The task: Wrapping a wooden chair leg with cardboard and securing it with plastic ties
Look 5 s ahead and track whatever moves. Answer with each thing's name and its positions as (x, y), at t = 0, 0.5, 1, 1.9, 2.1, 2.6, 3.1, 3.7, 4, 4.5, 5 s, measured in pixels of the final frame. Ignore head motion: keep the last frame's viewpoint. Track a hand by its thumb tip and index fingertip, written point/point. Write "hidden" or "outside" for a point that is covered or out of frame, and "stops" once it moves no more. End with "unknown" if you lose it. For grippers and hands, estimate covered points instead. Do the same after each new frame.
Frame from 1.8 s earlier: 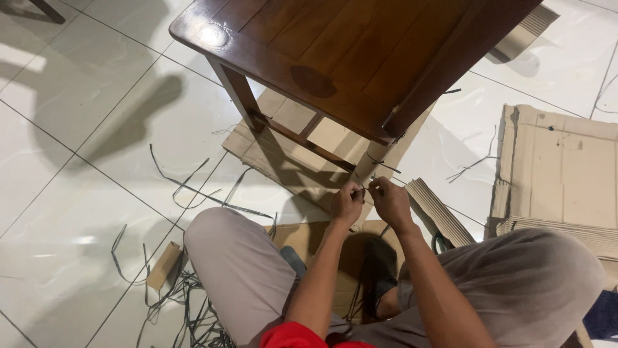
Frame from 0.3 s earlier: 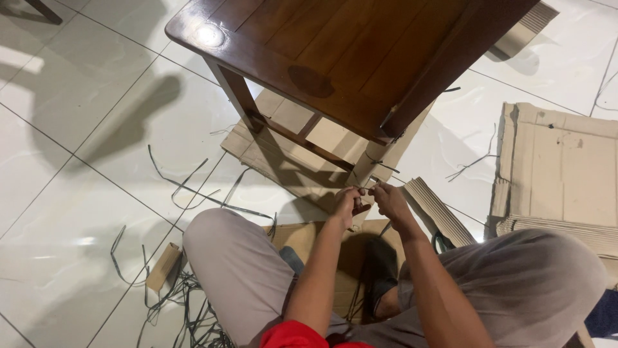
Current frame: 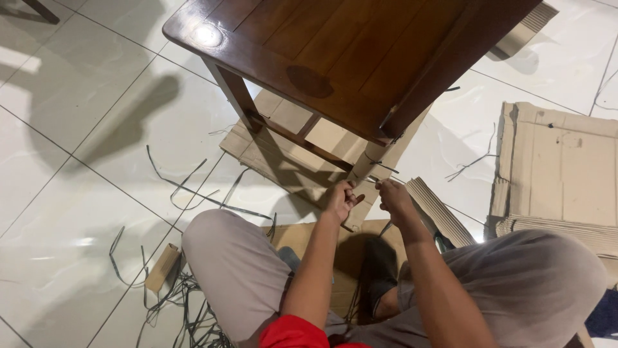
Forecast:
left hand: (350, 186)/(353, 184) (350, 186)/(353, 185) (354, 192)/(356, 191) (356, 193)/(359, 192) (355, 193)/(359, 192) (362, 185)/(360, 186) (360, 187)/(366, 185) (362, 188)/(364, 187) (361, 191)/(362, 188) (362, 189)/(368, 186) (366, 186)/(371, 183)
right hand: (384, 183)/(374, 187) (387, 182)/(386, 182) (385, 179)/(383, 175) (389, 171)/(386, 168) (391, 168)/(386, 167) (387, 166)/(384, 166) (381, 170)/(383, 170) (388, 169)/(390, 167) (387, 167)/(390, 165) (386, 173)/(387, 180) (371, 178)/(365, 184)

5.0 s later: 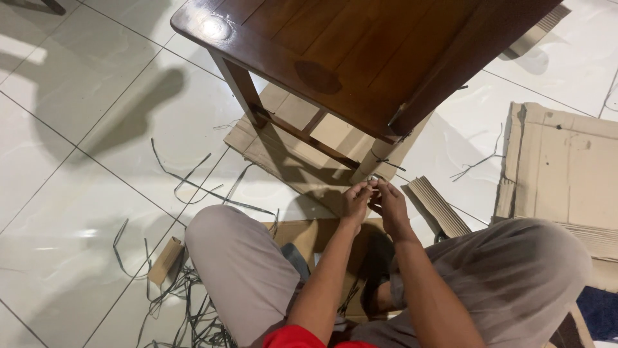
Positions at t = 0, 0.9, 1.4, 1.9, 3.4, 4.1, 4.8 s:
left hand: (372, 185)/(376, 183) (365, 200)/(371, 192) (361, 193)/(364, 189) (362, 177)/(365, 180) (369, 181)/(370, 186) (368, 179)/(371, 184) (368, 185)/(367, 183)
right hand: (377, 177)/(371, 183) (374, 183)/(375, 184) (375, 184)/(372, 183) (371, 183)/(371, 182) (374, 185)/(371, 179) (375, 185)/(371, 182) (372, 190)/(372, 184)

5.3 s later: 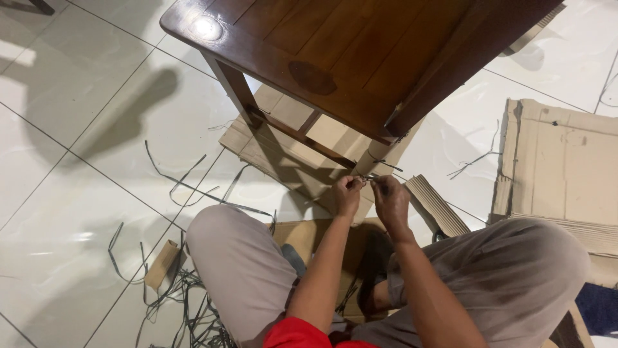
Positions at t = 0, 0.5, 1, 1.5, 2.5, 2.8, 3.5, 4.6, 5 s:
black plastic tie: (367, 178) (370, 176) (373, 181) (371, 179) (360, 190) stops
left hand: (361, 181)/(360, 180) (353, 178)/(356, 178) (372, 183)/(368, 181) (369, 179)/(367, 180) (355, 203)/(352, 202) (351, 211)/(348, 209) (294, 228)/(294, 226) (218, 269)/(208, 263) (216, 277)/(208, 269)
right hand: (372, 184)/(375, 183) (383, 178)/(387, 184) (382, 186)/(384, 194) (378, 190)/(377, 199) (353, 217)/(355, 224) (344, 225)/(344, 229) (300, 245)/(306, 241) (254, 271)/(261, 272) (254, 270)/(262, 271)

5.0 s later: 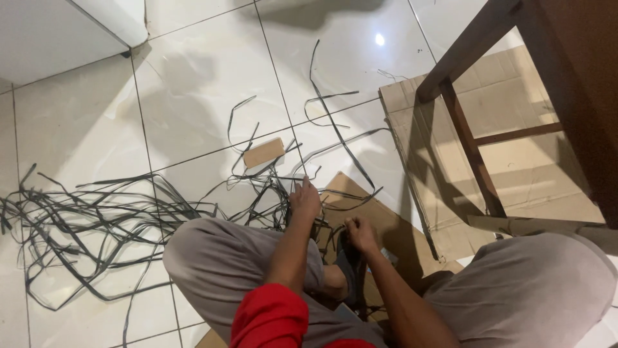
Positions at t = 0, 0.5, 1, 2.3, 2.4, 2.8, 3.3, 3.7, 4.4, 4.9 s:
black plastic tie: (301, 179) (366, 194) (407, 186) (477, 228) (480, 229) (515, 231) (478, 222) (476, 224) (476, 216) (473, 224)
left hand: (313, 200)/(309, 190) (364, 180)/(368, 177) (406, 177)/(400, 164) (477, 224)/(471, 223) (476, 224)/(471, 223) (475, 205)/(470, 200) (465, 215)/(458, 212) (473, 215)/(467, 210) (455, 209)/(450, 208) (467, 218)/(463, 219)
right hand: (348, 219)/(349, 224) (365, 207)/(366, 205) (410, 201)/(401, 198) (481, 239)/(471, 243) (487, 242)/(476, 245) (507, 243)/(502, 247) (497, 223)/(492, 228) (483, 221)/(481, 224) (495, 231)/(490, 225) (484, 231)/(471, 237)

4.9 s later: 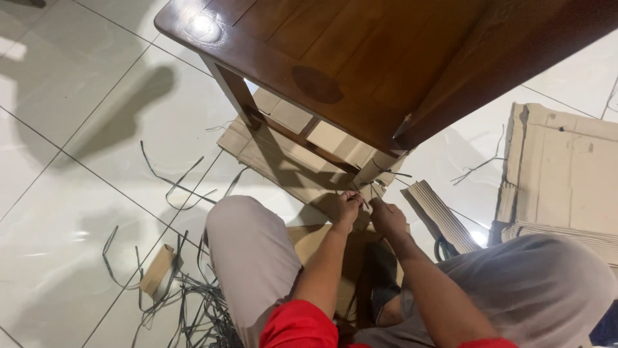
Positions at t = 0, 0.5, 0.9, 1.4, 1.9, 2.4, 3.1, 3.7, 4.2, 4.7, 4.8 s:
left hand: (361, 192)/(361, 195) (370, 193)/(369, 195) (369, 193)/(368, 193) (363, 206)/(365, 199) (360, 197)/(360, 195) (358, 196)/(358, 197) (359, 188)/(361, 190) (360, 201)/(362, 194) (361, 199)/(359, 195) (355, 203)/(360, 200) (355, 203)/(359, 200)
right hand: (373, 200)/(371, 208) (366, 219)/(366, 212) (377, 194)/(376, 194) (368, 192)/(368, 198) (371, 199)/(371, 200) (373, 202)/(367, 200) (368, 194)/(367, 198) (366, 196)/(365, 202) (367, 198)/(366, 201) (367, 204)/(366, 201) (369, 203)/(366, 200)

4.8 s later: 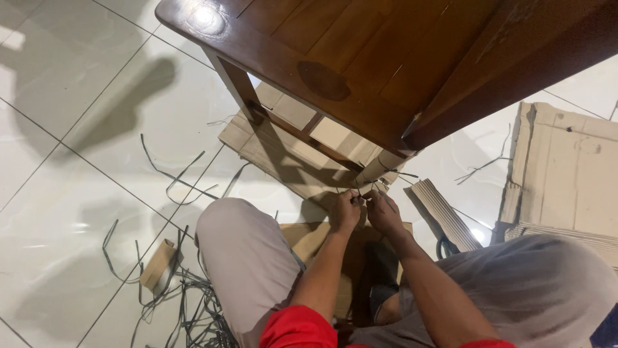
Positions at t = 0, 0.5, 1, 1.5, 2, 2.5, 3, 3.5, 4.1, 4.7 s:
left hand: (355, 200)/(358, 197) (352, 198)/(355, 197) (350, 197)/(359, 200) (355, 196)/(355, 194) (361, 201)/(367, 208) (358, 193)/(362, 192) (362, 199)/(367, 198) (366, 193)/(373, 198) (368, 202)/(373, 204) (365, 212)/(368, 205)
right hand: (369, 201)/(366, 197) (374, 198)/(373, 196) (375, 196)/(371, 200) (377, 191)/(374, 193) (380, 188)/(379, 189) (379, 197)/(376, 198) (379, 195)/(378, 195) (373, 198)/(374, 200) (370, 191)/(373, 195) (377, 196)/(375, 197)

